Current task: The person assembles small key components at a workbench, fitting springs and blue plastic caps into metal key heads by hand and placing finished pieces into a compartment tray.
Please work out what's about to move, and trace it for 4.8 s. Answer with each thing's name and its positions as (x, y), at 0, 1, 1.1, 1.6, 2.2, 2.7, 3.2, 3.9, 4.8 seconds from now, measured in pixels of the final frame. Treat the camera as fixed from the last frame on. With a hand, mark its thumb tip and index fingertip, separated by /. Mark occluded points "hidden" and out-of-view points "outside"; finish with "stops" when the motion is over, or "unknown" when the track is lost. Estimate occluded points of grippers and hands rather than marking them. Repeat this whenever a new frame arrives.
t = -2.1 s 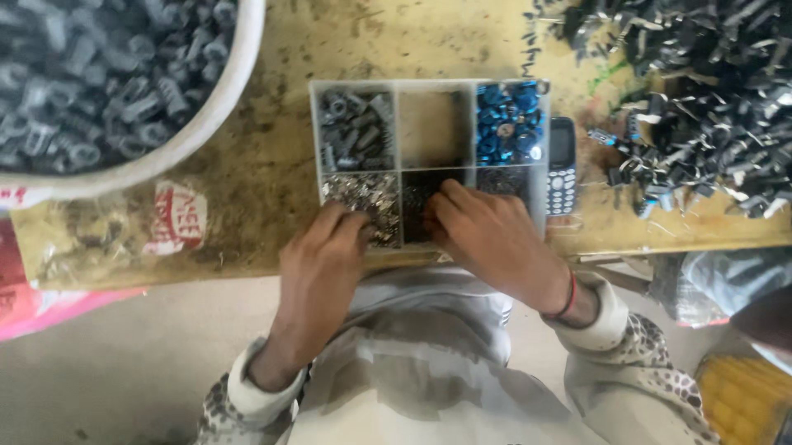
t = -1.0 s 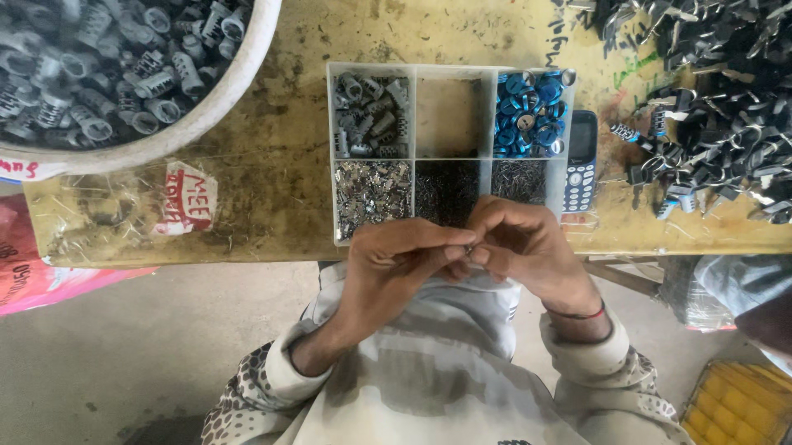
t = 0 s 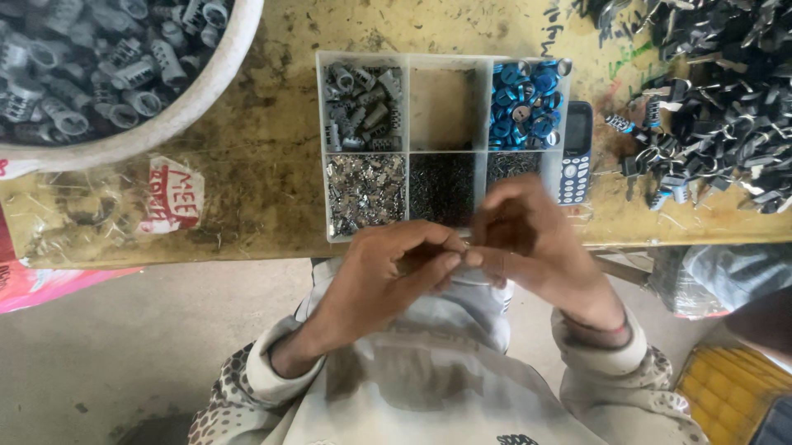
grey lock cylinder: hidden hidden hidden hidden hidden hidden (365, 123) (448, 241) (453, 240)
small silver metal shutter piece: (464, 246) (469, 237) (470, 242) (468, 245) (465, 243) (454, 246) (441, 275) (435, 241) hidden
left hand: (453, 266)/(460, 253) (456, 240)/(467, 231) (456, 246)/(465, 237) (454, 249)/(463, 236) (451, 245)/(464, 234) (453, 248)/(458, 241) (432, 277)/(440, 272) (428, 244)/(431, 243) (449, 246)/(442, 238)
right hand: (476, 257)/(483, 220) (479, 248)/(485, 237) (479, 252)/(483, 240) (478, 255)/(481, 245) (470, 252)/(477, 242) (463, 248)/(468, 238) (362, 118)/(373, 108) (443, 250)/(446, 225) (492, 257)/(461, 230)

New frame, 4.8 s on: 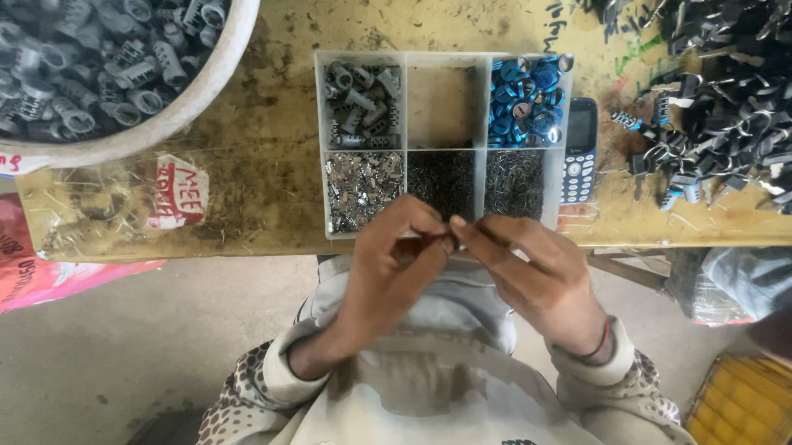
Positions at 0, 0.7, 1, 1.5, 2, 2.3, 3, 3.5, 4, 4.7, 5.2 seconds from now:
bunch of black-headed keys with lock cylinders: (666, 155) (666, 155) (666, 155) (666, 155) (666, 155) (666, 155) (670, 153) (602, 253) (586, 264) (643, 172) (643, 172)
grey lock cylinder: (453, 239) (468, 253) (466, 247) (469, 247) (470, 239) (462, 251) (455, 261) (485, 272) hidden hidden hidden
blue metal cap: hidden (548, 122) (554, 117) (556, 131) (513, 238) (468, 251) (468, 265) (496, 273) hidden hidden hidden
left hand: (449, 245)/(441, 236) (456, 265)/(461, 251) (456, 259)/(458, 244) (456, 257)/(463, 248) (455, 267)/(457, 251) (455, 279)/(457, 262) (460, 272)/(470, 250) (483, 280)/(503, 246) (489, 279)/(489, 217) (372, 209)/(366, 204) (370, 219)/(367, 205)
right hand: (493, 256)/(460, 228) (544, 128)/(558, 114) (558, 110)/(565, 104) (547, 153)/(561, 120) (521, 244)/(518, 223) (483, 253)/(488, 231) (638, 163)/(643, 151) (555, 276)/(566, 250) (600, 240)/(617, 217) (448, 202)/(456, 189) (452, 205)/(451, 192)

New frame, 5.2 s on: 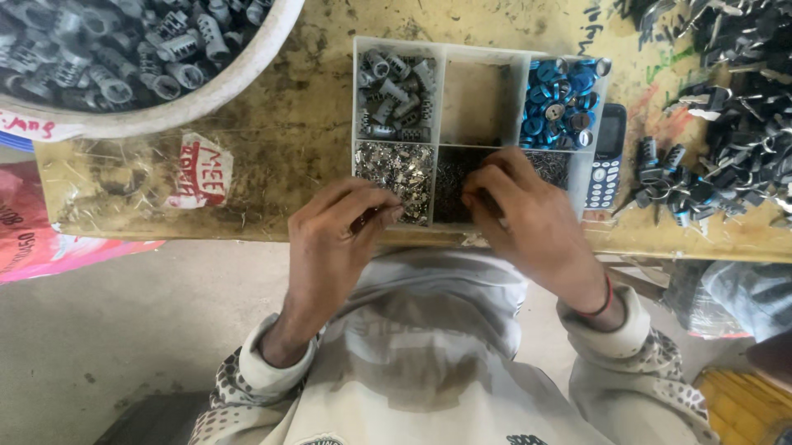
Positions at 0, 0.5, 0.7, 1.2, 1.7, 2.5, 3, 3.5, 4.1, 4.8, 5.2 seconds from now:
small silver metal shutter piece: (401, 208) (423, 218) (480, 227) (480, 239) (478, 234) (490, 217) (482, 220) (477, 248) (472, 240) (485, 245) (456, 270)
left hand: (393, 212)/(391, 197) (415, 212)/(418, 198) (463, 236)/(474, 215) (465, 241)/(476, 223) (464, 235)/(473, 219) (409, 202)/(415, 191) (472, 232)/(472, 211) (466, 252)/(467, 243) (463, 240)/(465, 236) (473, 249)/(476, 240) (449, 274)/(451, 267)
right hand: (474, 204)/(475, 190) (488, 212)/(476, 212) (493, 221)/(470, 227) (487, 234)/(488, 226) (491, 230)/(479, 223) (505, 214)/(496, 212) (494, 224)/(494, 217) (493, 243)/(498, 203) (550, 198)/(558, 188) (489, 248)/(504, 237) (478, 268)/(478, 229)

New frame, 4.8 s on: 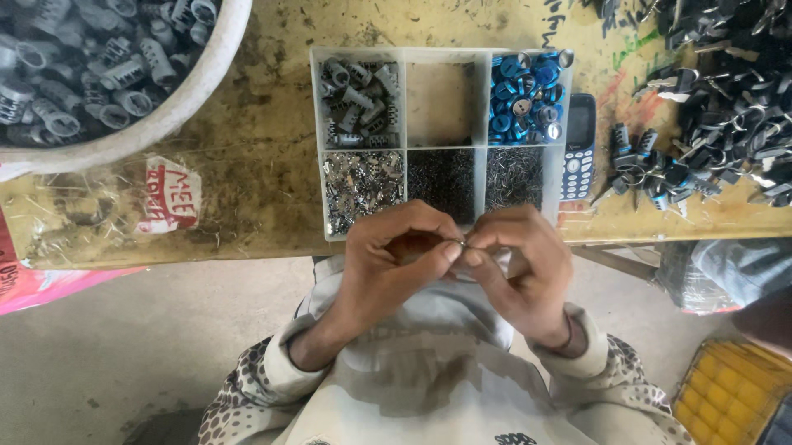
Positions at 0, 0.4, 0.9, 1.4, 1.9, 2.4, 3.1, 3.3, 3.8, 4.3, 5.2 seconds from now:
grey lock cylinder: hidden hidden (400, 158) (451, 243) (454, 248) (451, 252) (458, 248) (460, 253) (467, 250) hidden hidden
blue metal cap: hidden hidden hidden hidden hidden hidden hidden (510, 120) (476, 249) hidden hidden
small silver metal shutter piece: (463, 245) (435, 272) (410, 237) (441, 245) (447, 248) hidden hidden hidden hidden hidden hidden
left hand: (451, 250)/(453, 241) (429, 277)/(431, 270) (403, 241)/(405, 235) (434, 251)/(429, 247) (438, 257)/(428, 256) (432, 264)/(423, 262) (445, 263)/(449, 246) (451, 264)/(460, 249) (455, 276)/(458, 258) (469, 302)/(481, 271) (464, 298)/(480, 272)
right hand: (469, 247)/(482, 236) (458, 269)/(453, 230) (405, 182)/(394, 139) (460, 243)/(459, 219) (470, 241)/(462, 230) (471, 250)/(463, 240) (516, 128)/(524, 115) (513, 114)/(526, 108) (483, 260)/(479, 238) (484, 296)/(473, 242) (500, 293)/(477, 287)

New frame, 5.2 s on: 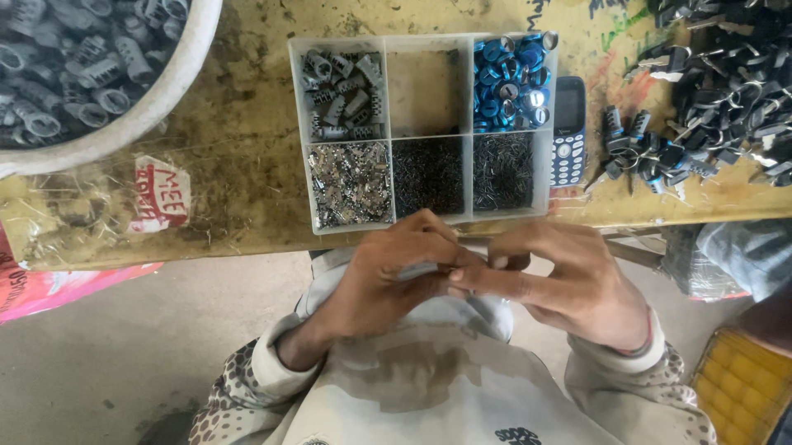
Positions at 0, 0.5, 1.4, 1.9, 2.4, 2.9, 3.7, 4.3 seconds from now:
grey lock cylinder: hidden (464, 274) (458, 267) (466, 266) (450, 260) (427, 272) (450, 247) (438, 246)
left hand: (456, 287)/(470, 261) (457, 288)/(468, 253) (455, 288)/(465, 255) (458, 282)/(469, 250) (449, 278)/(457, 243) (423, 290)/(431, 257) (449, 259)/(438, 221) (444, 254)/(437, 235)
right hand: (491, 281)/(465, 275) (473, 295)/(465, 252) (498, 261)/(481, 253) (487, 266)/(499, 250) (681, 413)/(697, 405) (426, 149)/(406, 107) (467, 239)/(474, 228) (507, 218)/(492, 212)

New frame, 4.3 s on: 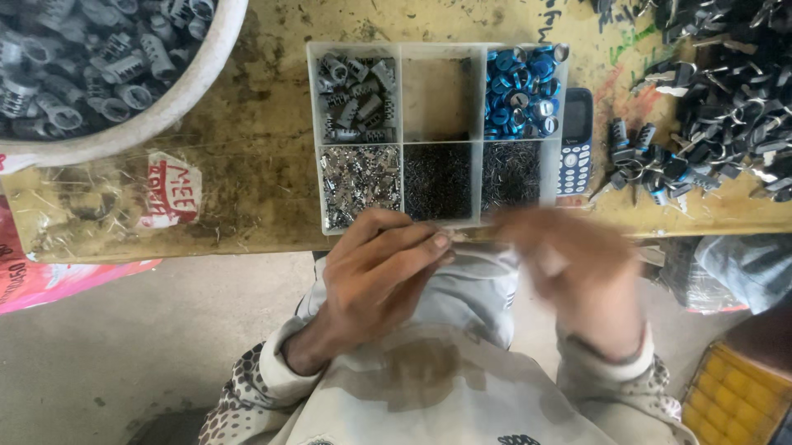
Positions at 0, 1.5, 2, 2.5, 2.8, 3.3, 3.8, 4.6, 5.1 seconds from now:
bunch of black-headed keys with lock cylinders: (643, 163) (643, 163) (643, 163) (643, 163) (643, 163) (667, 178) (587, 242) (547, 280) (664, 147)
grey lock cylinder: (447, 251) (473, 257) (470, 255) (448, 252) (462, 277) (464, 267) (495, 271) hidden hidden
blue metal cap: hidden (487, 252) (487, 251) (452, 254) (470, 281) (472, 270) (505, 272) hidden hidden
left hand: (452, 259)/(446, 240) (452, 288)/(463, 266) (456, 280)/(453, 270) (443, 272)/(446, 246) (464, 290)/(463, 261) (469, 280)/(477, 253) (487, 288)/(508, 252) (511, 300)/(529, 255) (376, 218)/(371, 206)
right hand: (515, 226)/(501, 219) (507, 263)/(491, 238) (504, 261)/(489, 241) (466, 270)/(472, 237) (485, 288)/(473, 245) (675, 198)/(698, 186) (557, 271)/(550, 246) (569, 286)/(553, 269) outside

